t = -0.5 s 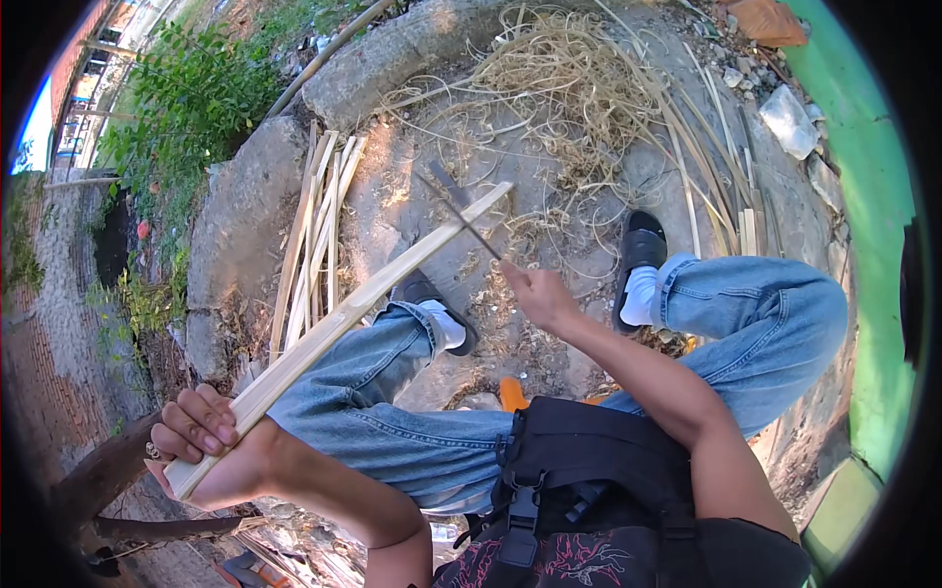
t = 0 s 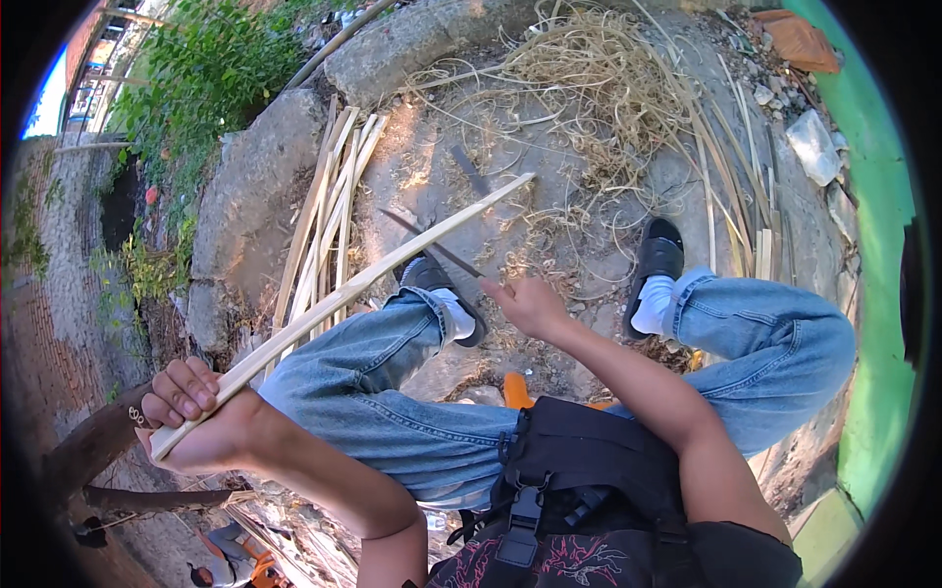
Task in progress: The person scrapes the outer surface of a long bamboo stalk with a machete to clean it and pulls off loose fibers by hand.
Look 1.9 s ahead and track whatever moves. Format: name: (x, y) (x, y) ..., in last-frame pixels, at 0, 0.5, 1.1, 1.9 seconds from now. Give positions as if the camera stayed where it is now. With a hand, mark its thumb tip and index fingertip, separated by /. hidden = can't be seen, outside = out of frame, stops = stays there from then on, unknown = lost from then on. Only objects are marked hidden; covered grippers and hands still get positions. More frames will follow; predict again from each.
long split bamboo strip: (341, 298) (296, 302) (303, 300) (663, 60)
dark-bladed machete: (445, 251) (570, 233) (525, 158) (695, 6)
left hand: (140, 411)/(175, 420) (140, 465)/(142, 336) (68, 349)/(130, 326) (426, 184)/(413, 163)
right hand: (490, 278)/(520, 306) (590, 284)/(630, 288) (545, 302)/(565, 233) (578, 147)/(598, 139)

